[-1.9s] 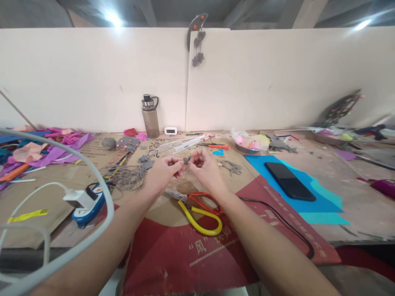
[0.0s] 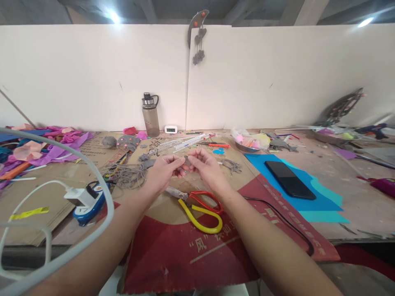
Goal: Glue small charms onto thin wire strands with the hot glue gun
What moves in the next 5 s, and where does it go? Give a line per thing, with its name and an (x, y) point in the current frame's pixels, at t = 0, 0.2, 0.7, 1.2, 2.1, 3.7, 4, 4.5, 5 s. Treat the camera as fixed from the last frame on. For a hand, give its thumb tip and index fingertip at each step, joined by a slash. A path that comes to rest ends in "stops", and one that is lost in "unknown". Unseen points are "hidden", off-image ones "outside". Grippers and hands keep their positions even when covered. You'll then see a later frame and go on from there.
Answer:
red and yellow handled scissors: (195, 206) (195, 206) (195, 206) (195, 206) (195, 206) hidden (192, 162) (190, 166) (192, 163)
small grey and yellow charm: (186, 159) (187, 159) (186, 158) (185, 158) (175, 152) (167, 149) (166, 148) (168, 152) (169, 149)
left hand: (186, 158)/(186, 166) (186, 158)/(185, 165) (185, 157)/(185, 165) (184, 157)/(185, 165) (177, 154)/(175, 155) (169, 151)/(166, 153) (167, 149)/(165, 152) (171, 151)/(170, 152) (170, 149)/(170, 152)
right hand: (189, 156)/(192, 156) (190, 154)/(192, 156) (189, 157)/(192, 155) (190, 160)/(191, 155) (196, 151)/(196, 163) unknown

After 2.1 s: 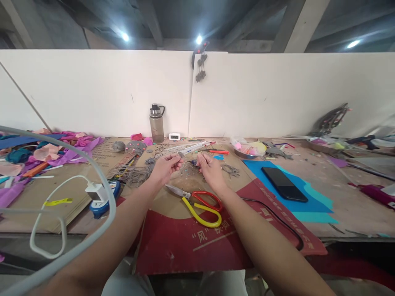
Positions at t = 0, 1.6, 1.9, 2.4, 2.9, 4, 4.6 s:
red and yellow handled scissors: (196, 203) hidden (195, 164) (193, 168) stops
small grey and yellow charm: (181, 155) (173, 153) stops
left hand: (182, 156)/(181, 158) (175, 154)/(172, 156) (173, 152)/(171, 155) (177, 154)/(176, 155) stops

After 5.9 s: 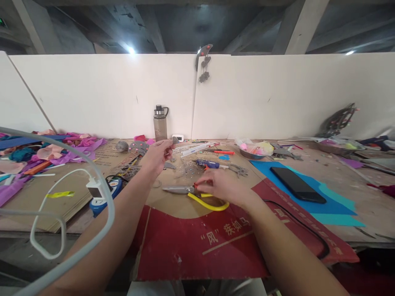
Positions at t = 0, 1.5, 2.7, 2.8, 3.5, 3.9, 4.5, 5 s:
small grey and yellow charm: (175, 141) (197, 159) (180, 145) (179, 145) (199, 157) stops
left hand: (175, 141)/(173, 145) (199, 161)/(196, 163) (180, 147)/(179, 148) (181, 147)/(180, 148) (199, 157)/(196, 159) (201, 157)/(199, 161) stops
right hand: (201, 182)/(197, 181) (227, 148)/(225, 157) unknown

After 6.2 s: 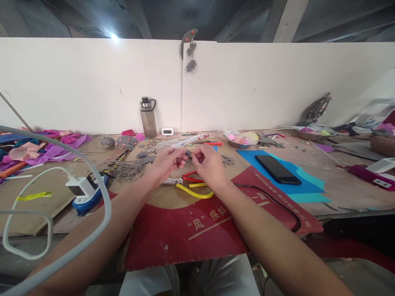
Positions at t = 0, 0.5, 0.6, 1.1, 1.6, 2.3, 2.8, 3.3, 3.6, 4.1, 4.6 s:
small grey and yellow charm: (188, 153) (180, 149) (177, 147) (169, 144) (171, 144) (166, 140) (151, 131) (135, 123) (135, 123) (162, 136) (163, 139)
thin grey strand: (228, 160) (228, 160) (228, 160) (228, 160) (224, 152) (175, 143) (182, 140) (193, 135) (187, 138) (167, 154) (187, 143)
left hand: (186, 148)/(187, 154) (182, 148)/(178, 150) (179, 146)/(176, 148) (171, 142)/(168, 144) (174, 144)/(172, 144) (169, 142)/(168, 141) (154, 134)/(151, 132) (135, 123)/(134, 123) (135, 122)/(134, 123) (165, 137)/(163, 138) (166, 142)/(164, 140)
right hand: (194, 155)/(194, 158) (202, 144)/(200, 155) (210, 140)/(208, 148) (229, 152)/(225, 154) (228, 151)/(229, 154) (189, 141)/(191, 140) (210, 137)/(213, 138) (241, 130)/(243, 131) (240, 124)/(240, 129) (188, 146)/(183, 140) (214, 130)/(213, 134)

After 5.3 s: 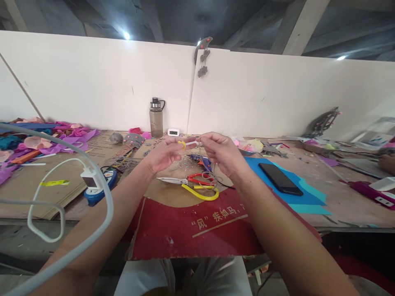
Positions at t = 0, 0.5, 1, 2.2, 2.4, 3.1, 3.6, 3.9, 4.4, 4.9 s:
small grey and yellow charm: (182, 144) (147, 122) (138, 116) (180, 146) (176, 145) (173, 143) (175, 144) (174, 145) (176, 144) (178, 146)
thin grey strand: (201, 155) (201, 138) (202, 133) (203, 149) (205, 155) (200, 193) (202, 207) (203, 206) (205, 193) (205, 187)
left hand: (185, 146)/(183, 145) (148, 120)/(146, 123) (136, 114)/(138, 117) (182, 148)/(178, 147) (178, 145)/(174, 146) (174, 143)/(171, 143) (178, 145)/(174, 144) (179, 144)/(174, 145) (179, 146)/(174, 146) (180, 147)/(177, 148)
right hand: (202, 137)/(200, 141) (225, 146)/(225, 149) unknown

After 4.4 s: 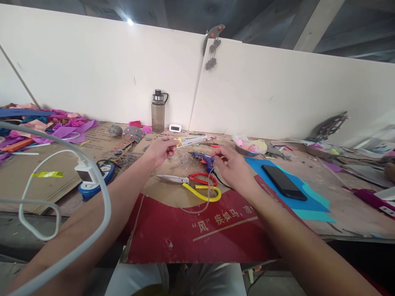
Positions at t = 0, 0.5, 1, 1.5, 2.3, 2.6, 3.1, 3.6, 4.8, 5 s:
thin grey strand: (207, 193) (207, 187) (210, 187) (231, 206) (224, 209) stops
blue hot glue gun: (206, 160) (206, 160) (206, 160) (206, 160) (207, 155) (217, 144) (208, 144) stops
right hand: (216, 156)/(210, 157) (219, 172)/(215, 176) (212, 175)/(204, 173) (249, 210)/(250, 212) (209, 159)/(211, 162) (212, 154)/(213, 149) (206, 153)/(204, 149) (205, 154)/(203, 148) (206, 155)/(204, 150) (207, 155)/(206, 153)

